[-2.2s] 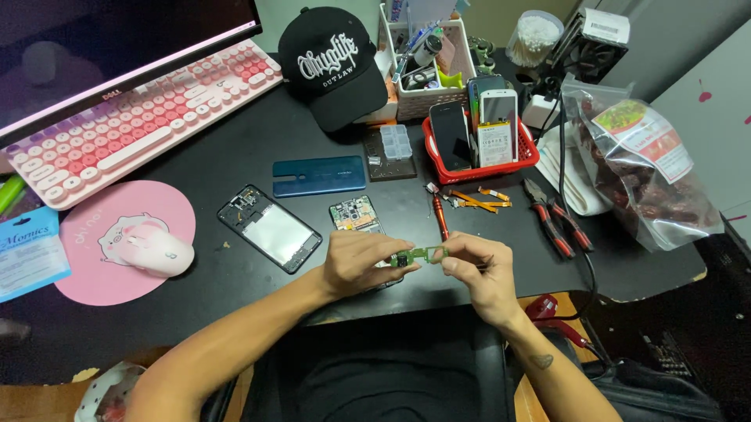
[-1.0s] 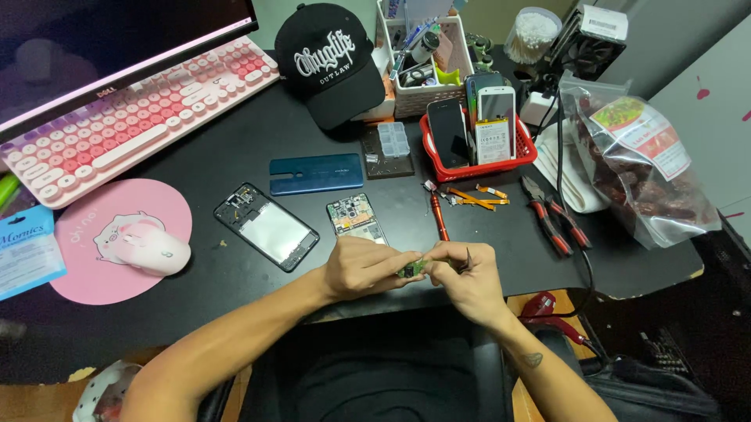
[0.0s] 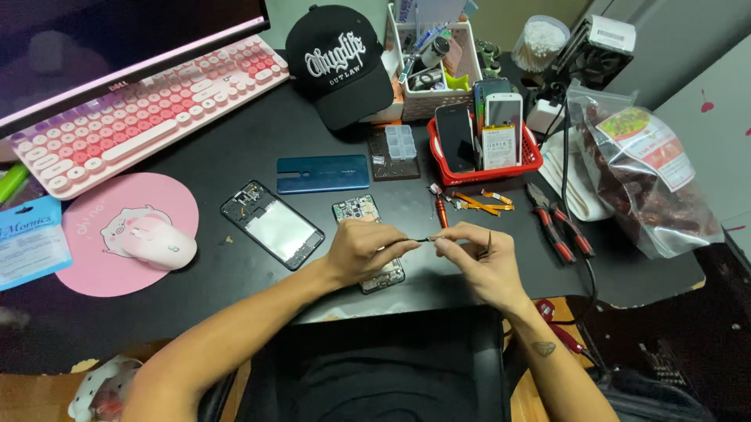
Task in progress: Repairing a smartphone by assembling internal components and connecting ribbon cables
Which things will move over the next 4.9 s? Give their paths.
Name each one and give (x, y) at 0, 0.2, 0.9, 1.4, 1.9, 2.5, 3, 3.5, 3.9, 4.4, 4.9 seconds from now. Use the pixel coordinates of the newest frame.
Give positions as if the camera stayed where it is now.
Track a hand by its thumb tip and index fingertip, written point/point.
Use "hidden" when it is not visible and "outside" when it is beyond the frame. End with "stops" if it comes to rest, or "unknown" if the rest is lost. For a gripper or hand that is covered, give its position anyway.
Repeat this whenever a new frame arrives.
small green circuit board: (420, 240) (449, 221) (471, 231) (475, 220) stops
opened phone chassis with motherboard: (368, 243) (368, 243) (371, 250) (379, 256) (379, 255) (381, 252) (382, 251) (375, 255) (390, 264) (393, 270) (394, 272)
metal tweezers: (487, 246) (492, 220) (487, 211) (453, 265) (438, 272) (435, 271) (440, 256) (451, 250) (485, 244) (480, 242) (489, 245)
left hand: (416, 242)/(410, 246) (408, 228)/(400, 226) (382, 222)/(361, 198) (389, 226)/(369, 200) (390, 226)/(368, 199) (396, 232)/(376, 199) (388, 292)/(391, 234) (395, 296)/(397, 233) (414, 296)/(416, 238) (414, 284)/(422, 248) (414, 287)/(419, 251)
right hand: (436, 241)/(433, 241) (464, 216)/(461, 220) (477, 220)/(482, 208) (435, 275)/(426, 265) (431, 278)/(428, 275) (436, 271)/(440, 269) (431, 262)/(423, 251) (426, 263)/(423, 241) (442, 250)/(441, 241) (437, 245)/(432, 241) (437, 262)/(436, 253)

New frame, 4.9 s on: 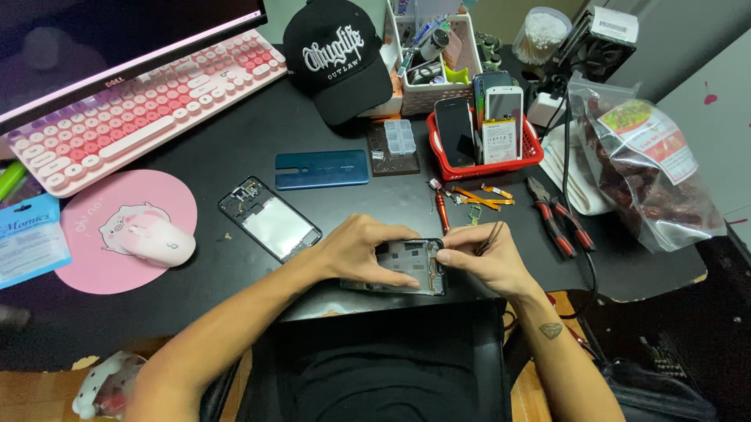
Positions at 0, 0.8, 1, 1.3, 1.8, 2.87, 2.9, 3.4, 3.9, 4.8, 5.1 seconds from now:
opened phone chassis with motherboard: (392, 266) (408, 231) (405, 216) (395, 205) (402, 209) (396, 252) (396, 253) (396, 253) (397, 255) (406, 250) (405, 250)
metal tweezers: (488, 239) (482, 225) (473, 230) (485, 229) (498, 217) (491, 227) (491, 228) (494, 224) (498, 225) (505, 226) (503, 232)
left hand: (413, 281)/(418, 245) (396, 206)/(395, 195) (387, 197)/(379, 168) (383, 197)/(364, 149) (361, 184)/(382, 166) (400, 244)/(409, 225) (400, 244)/(409, 225) (400, 244)/(412, 219) (401, 247)/(414, 222) (407, 241)/(417, 213) (405, 242)/(415, 213)
right hand: (437, 257)/(436, 248) (436, 224)/(427, 218) (425, 259)/(420, 235) (443, 250)/(439, 229) (459, 218)/(450, 216) (448, 241)/(442, 231) (448, 241)/(442, 230) (452, 236)/(444, 229) (449, 237)/(441, 230) (468, 237)/(443, 219) (459, 250)/(441, 222)

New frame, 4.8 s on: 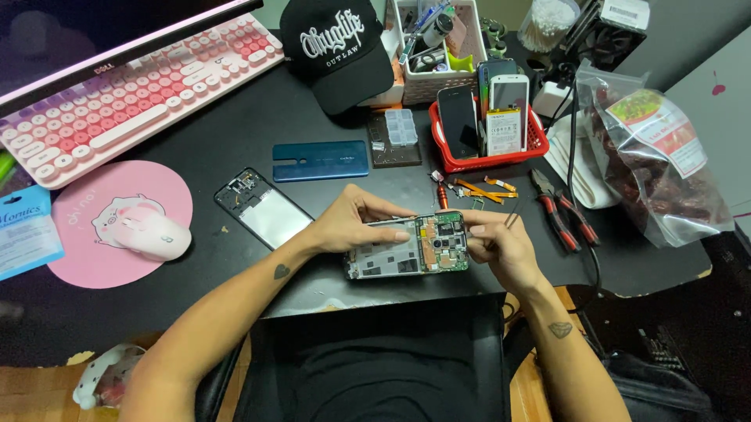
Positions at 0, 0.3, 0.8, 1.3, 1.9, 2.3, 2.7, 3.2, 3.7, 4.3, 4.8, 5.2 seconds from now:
opened phone chassis with motherboard: (408, 245) (407, 245) (408, 250) (409, 227) (410, 223) (410, 219) (409, 220) (398, 231) (376, 239) stops
metal tweezers: (510, 220) (508, 227) (505, 235) (483, 223) (475, 232) (481, 229) (488, 225) (449, 249) (416, 269) (415, 268) (410, 267) (403, 272)
left hand: (409, 236)/(419, 207) (407, 237)/(418, 207) (407, 242)/(419, 212) (406, 222)/(411, 193) (415, 217)/(416, 190) (406, 211)/(408, 183) (408, 214)/(409, 186) (397, 221)/(401, 197) (386, 227)/(391, 209) (403, 275)/(413, 234) (406, 274)/(419, 209) (405, 272)/(422, 203)
right hand: (472, 231)/(446, 213) (462, 245)/(444, 216) (456, 255)/(446, 224) (457, 219)/(466, 213) (459, 205)/(456, 208) (469, 202)/(463, 190) (460, 205)/(457, 197) (454, 226)/(447, 224) (439, 250)/(425, 249) (436, 255)/(427, 255) stops

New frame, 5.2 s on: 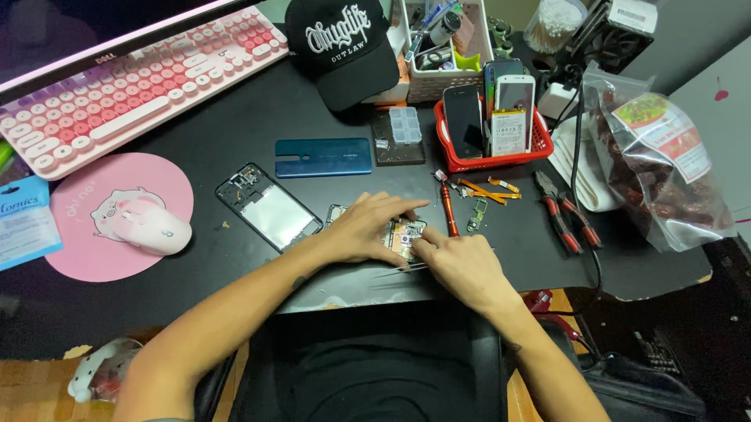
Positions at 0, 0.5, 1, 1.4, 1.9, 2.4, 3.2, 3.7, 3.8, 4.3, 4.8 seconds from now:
metal tweezers: (405, 271) (409, 278) (482, 223) (472, 225) (477, 228) (487, 189) (465, 221) (452, 219) (452, 220) (412, 263) (402, 273)
tiny phone component with flex connector: hidden hidden (432, 231) (425, 234) (423, 227) (465, 209) hidden hidden hidden (463, 209) (463, 209)
left hand: (408, 272)/(427, 202) (408, 275)/(426, 202) (419, 254)/(421, 216) (419, 233)/(419, 229) (420, 230)/(421, 226) (416, 266)/(411, 212) (404, 260)/(424, 194) (406, 261)/(424, 195) (407, 262)/(424, 195) (407, 269)/(413, 184) (407, 270)/(415, 179)
right hand: (437, 256)/(427, 255) (436, 259)/(424, 255) (443, 224)/(438, 223) (436, 229)/(431, 227) (429, 229)/(427, 224) (473, 203)/(473, 201) (437, 227)/(431, 215) (428, 236)/(427, 215) (429, 236)/(428, 216) (417, 246)/(412, 243) (428, 253)/(410, 245)

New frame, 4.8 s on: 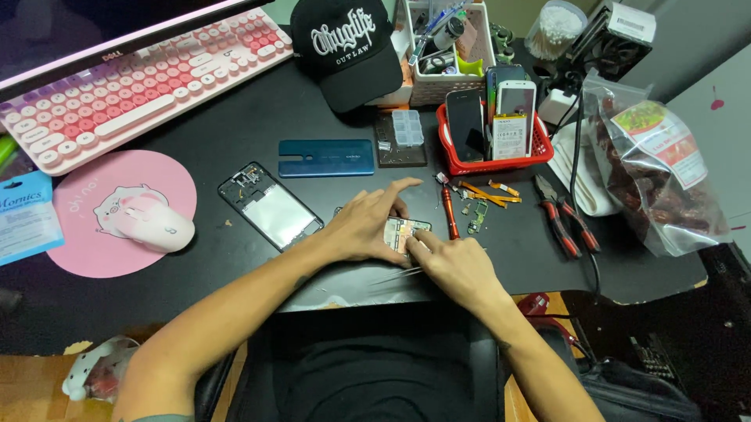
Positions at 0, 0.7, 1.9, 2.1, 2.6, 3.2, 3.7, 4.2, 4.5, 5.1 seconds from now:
metal tweezers: (404, 274) (437, 239) (434, 250) (433, 252) (427, 253) (444, 248) (433, 241) (433, 244) (434, 242) (443, 251)
left hand: (410, 270)/(419, 181) (411, 265)/(417, 191) (423, 257)/(394, 209) (423, 256)/(392, 210) (422, 255)/(393, 208) (417, 258)/(395, 206) (415, 273)/(419, 188) (415, 276)/(417, 168) (416, 276)/(418, 170) (410, 266)/(420, 176)
right hand: (430, 255)/(413, 247) (440, 243)/(447, 246) (448, 254)/(457, 266) (446, 257)/(454, 266) (433, 260)/(453, 271) (443, 250)/(459, 265) (418, 253)/(420, 237) (417, 249)/(422, 244) (421, 242)/(424, 245) (458, 249)/(456, 255)

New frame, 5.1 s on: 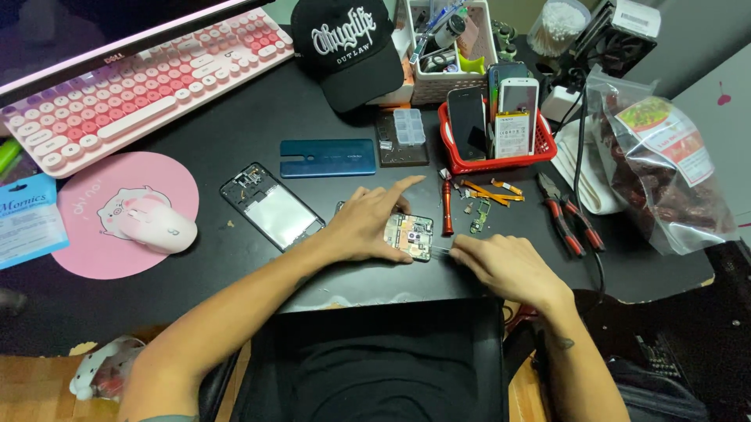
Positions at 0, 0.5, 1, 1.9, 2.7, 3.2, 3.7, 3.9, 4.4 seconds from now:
metal tweezers: (444, 251) (440, 249) (438, 248) (436, 248) (451, 244) (427, 242) (465, 246) stops
small phone camera module: (413, 237) (413, 237) (413, 237) (413, 237) (413, 237) (421, 237) (433, 234) stops
left hand: (410, 266)/(420, 175) (409, 266)/(420, 177) (408, 266)/(420, 175) (409, 266)/(420, 175) (410, 269)/(422, 177) (410, 269)/(421, 177) (424, 239)/(430, 226) (425, 239)/(428, 230) (424, 239)/(427, 231)
right hand: (458, 249)/(457, 254) (454, 249)/(457, 254) (454, 249)/(459, 256) (453, 250)/(457, 258) (433, 252)/(433, 232) (428, 238)/(424, 232) (434, 229)/(428, 237) stops

